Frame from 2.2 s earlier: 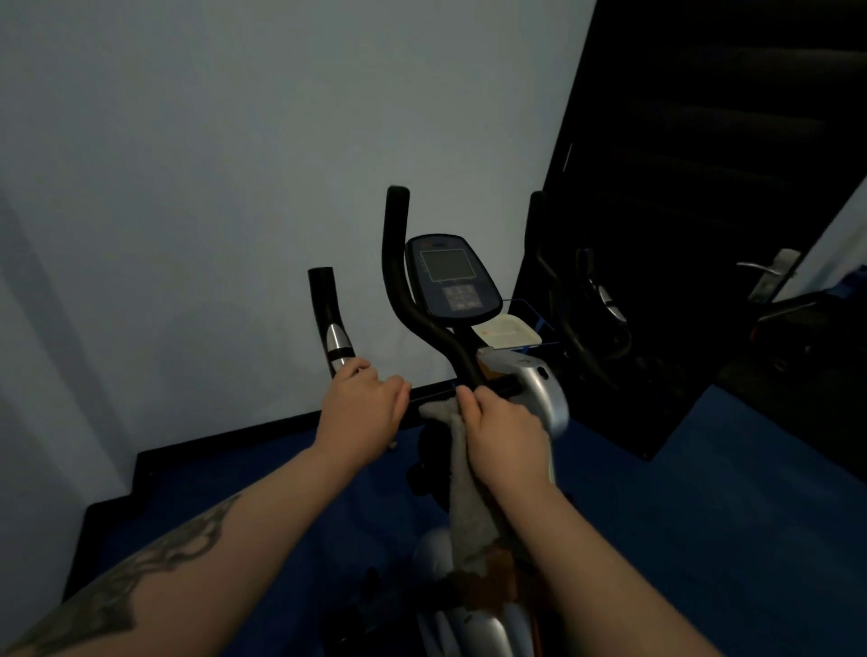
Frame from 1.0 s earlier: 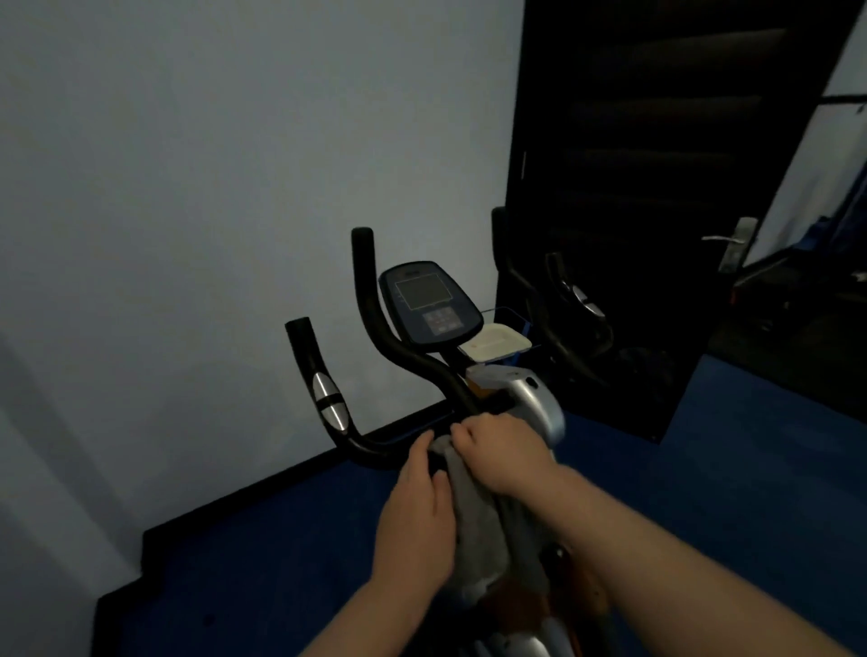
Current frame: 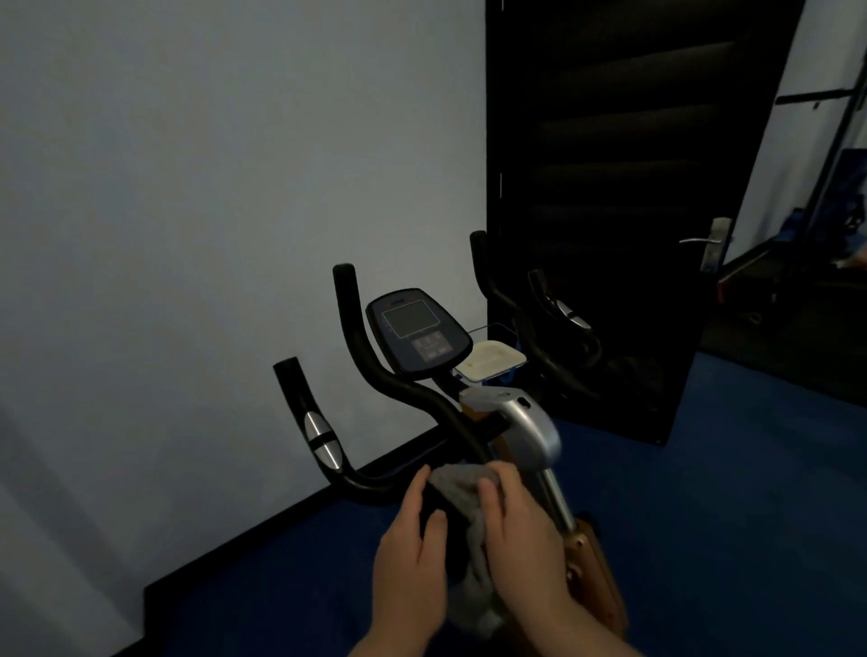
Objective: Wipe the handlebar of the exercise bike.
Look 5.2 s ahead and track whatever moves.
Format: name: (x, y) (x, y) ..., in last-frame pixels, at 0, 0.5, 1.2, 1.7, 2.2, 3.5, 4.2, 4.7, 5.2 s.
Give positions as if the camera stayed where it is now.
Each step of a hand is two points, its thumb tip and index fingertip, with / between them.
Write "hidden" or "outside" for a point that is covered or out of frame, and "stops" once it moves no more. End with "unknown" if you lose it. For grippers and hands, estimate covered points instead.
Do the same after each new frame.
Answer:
gray cleaning cloth: (471, 542) (502, 513) (492, 492) (458, 514) (461, 520) (492, 539) (471, 527) (473, 532) (477, 520)
left hand: (437, 506)/(434, 460) (437, 448)/(440, 434) (449, 438)/(436, 470) (434, 457)/(454, 458) (443, 476)/(459, 467) (401, 479)/(431, 464) (418, 477)/(447, 472) stops
right hand: (479, 475)/(470, 482) (472, 408)/(473, 439) (497, 449)/(507, 468) (458, 450)/(464, 464) (460, 450)/(465, 451) (474, 509)/(443, 477) (462, 478)/(460, 467) (462, 476)/(454, 470) (478, 464)/(470, 466)

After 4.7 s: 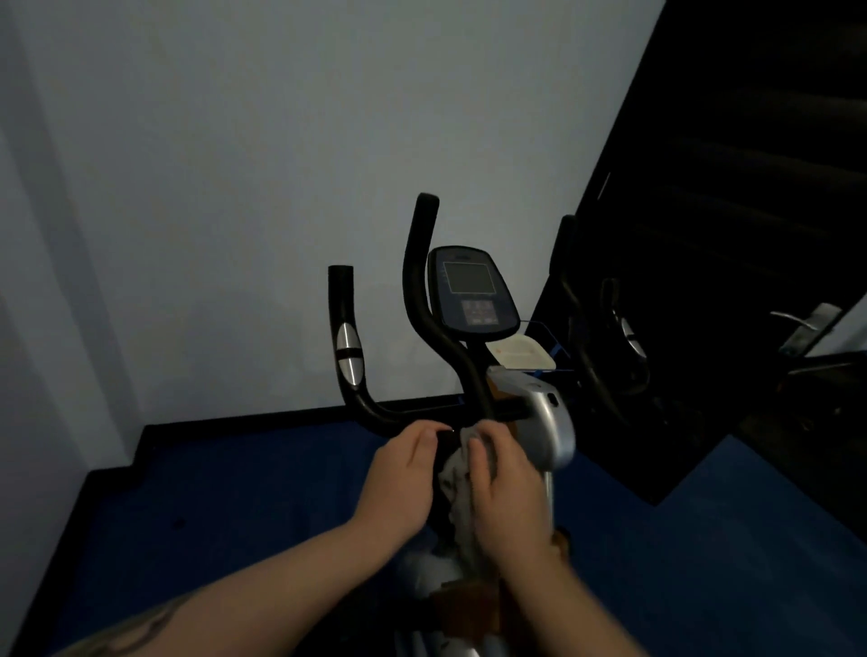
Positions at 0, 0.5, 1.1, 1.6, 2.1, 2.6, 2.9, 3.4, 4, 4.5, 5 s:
gray cleaning cloth: (461, 494) (469, 486) (470, 484) (470, 473) (461, 474) (480, 485) (483, 482) (472, 494) (466, 491) (506, 381) (471, 356)
left hand: (427, 428)/(456, 434) (425, 428)/(455, 431) (427, 431)/(456, 432) (437, 440)/(457, 433) (449, 495)/(445, 431) (450, 487)/(444, 438) (467, 504)/(459, 480) (453, 518)/(446, 491) (461, 516)/(449, 474) (445, 368)/(452, 369) (447, 351)/(456, 361)
right hand: (470, 439)/(463, 431) (491, 434)/(480, 434) (506, 460)/(494, 457) (482, 433)/(479, 437) (426, 425)/(452, 439) (436, 448)/(435, 441) (426, 444)/(429, 450) (390, 441)/(403, 460) (452, 434)/(448, 446) (513, 324)/(508, 337) (476, 345)/(466, 348)

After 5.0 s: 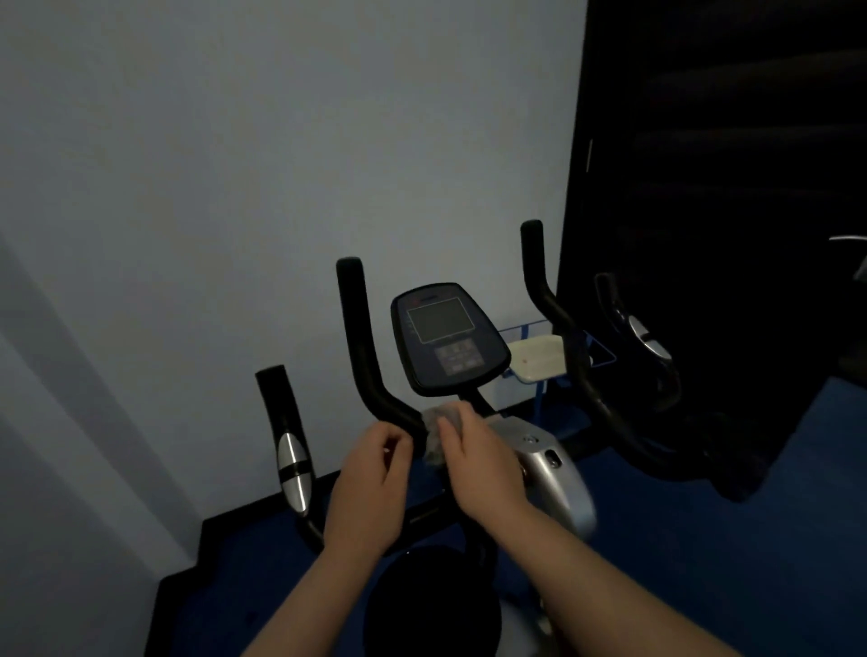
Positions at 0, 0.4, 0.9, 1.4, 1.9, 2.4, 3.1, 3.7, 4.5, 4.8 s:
gray cleaning cloth: (442, 431) (456, 444) (461, 474) (438, 444) (386, 407) (352, 329) (373, 394) (438, 452) (365, 385) (352, 352)
left hand: (408, 436)/(421, 445) (412, 442)/(427, 448) (398, 436)/(414, 444) (392, 439)/(407, 443) (308, 362)/(318, 352) (291, 367)/(298, 359) stops
right hand: (443, 418)/(436, 420) (460, 428)/(450, 428) (459, 468)/(455, 438) (428, 443)/(426, 409) (380, 419)/(365, 389) (355, 335)/(341, 317) (369, 406)/(350, 392) (418, 469)/(408, 453) (348, 376)/(360, 381) (340, 360)/(340, 351)

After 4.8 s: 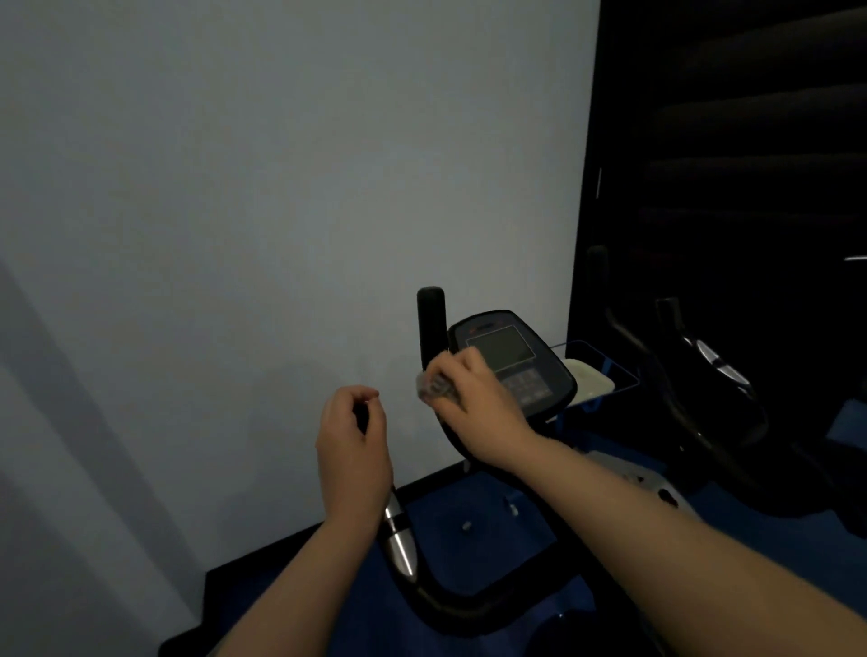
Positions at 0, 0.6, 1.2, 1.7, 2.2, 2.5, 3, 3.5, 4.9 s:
gray cleaning cloth: (438, 389) (450, 323) (453, 368) (448, 332) (447, 343) (442, 323) (446, 360) (440, 368) (364, 647)
left hand: (372, 400)/(381, 397) (372, 400)/(380, 398) (371, 401)/(381, 398) (373, 401)/(382, 398) (372, 402)/(382, 399) (371, 401)/(382, 399) (372, 402)/(382, 398) (372, 401)/(381, 397) (271, 607)/(289, 637)
right hand: (424, 398)/(425, 388) (446, 296)/(457, 294) (459, 323)/(461, 335) (436, 298)/(456, 295) (417, 349)/(443, 325) (418, 311)/(443, 301) (431, 356)/(455, 357) (435, 358)/(449, 352) (337, 543)/(348, 548)

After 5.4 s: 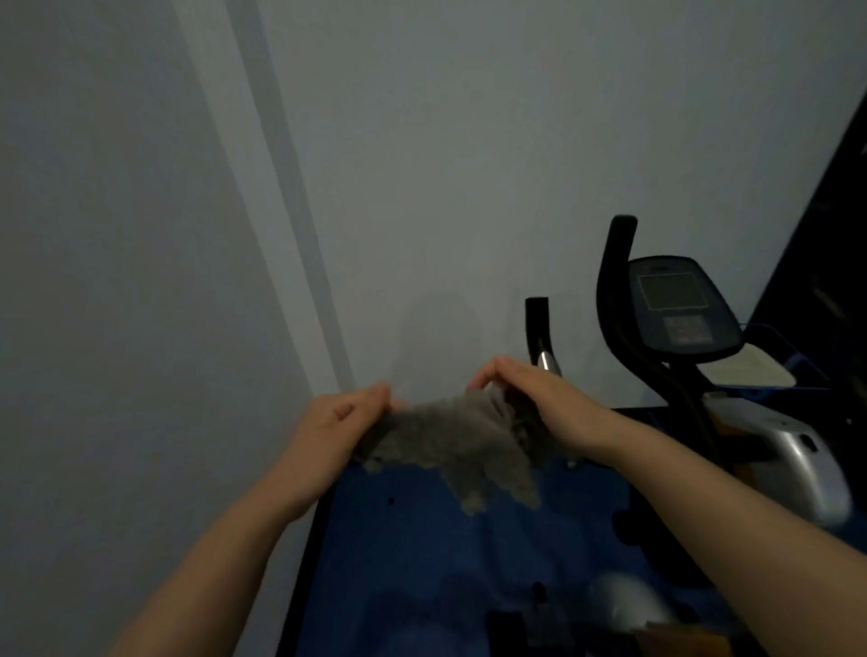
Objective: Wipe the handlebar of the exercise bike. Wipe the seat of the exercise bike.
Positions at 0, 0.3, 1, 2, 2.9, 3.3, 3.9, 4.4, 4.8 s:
gray cleaning cloth: (458, 444) (402, 511) (342, 578) outside hidden hidden hidden hidden hidden
left hand: (390, 388)/(417, 417) (373, 492)/(384, 485) (312, 513)/(311, 524) outside unknown
right hand: (488, 356)/(468, 401) (427, 437)/(412, 448) (372, 517)/(400, 530) outside unknown

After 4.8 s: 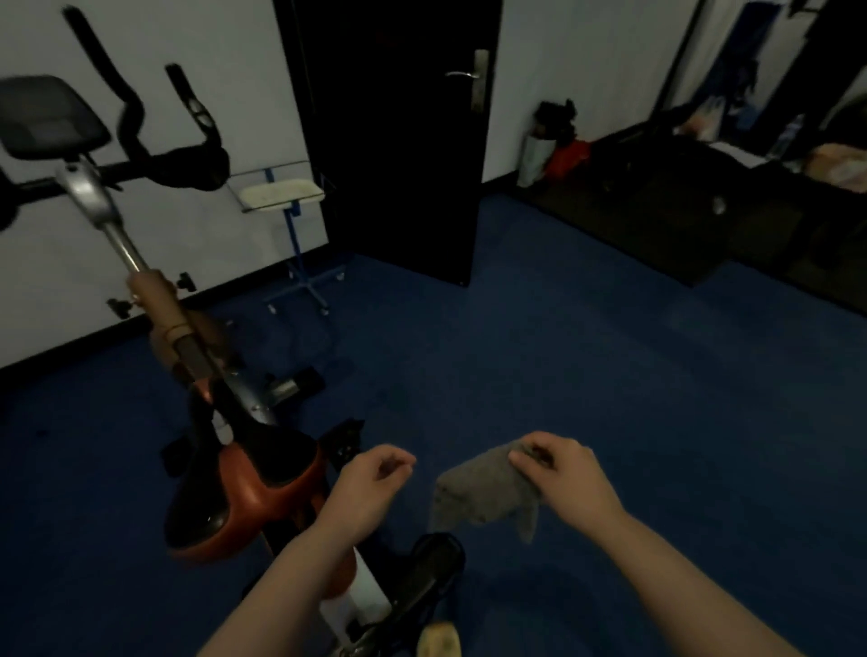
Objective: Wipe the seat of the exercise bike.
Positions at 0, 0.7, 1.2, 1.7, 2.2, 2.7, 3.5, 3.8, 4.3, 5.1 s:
gray cleaning cloth: (488, 490) (525, 297) (492, 281) (402, 246) (260, 212) (248, 162) (203, 170) (204, 177) (205, 176) (195, 176)
left hand: (408, 468)/(417, 465) (441, 331)/(445, 327) (432, 305)/(432, 303) (344, 267)/(348, 261) (206, 220)/(211, 214) (182, 173)/(184, 162) (174, 164)/(168, 146) (174, 165)/(163, 144) stops
right hand: (511, 453)/(512, 462) (521, 283)/(522, 286) (490, 261)/(491, 264) (396, 226)/(396, 229) (262, 196)/(261, 198) (244, 139)/(245, 142) (194, 166)/(195, 156) (199, 164)/(198, 163) (197, 160)/(191, 157) (192, 171)/(186, 166)

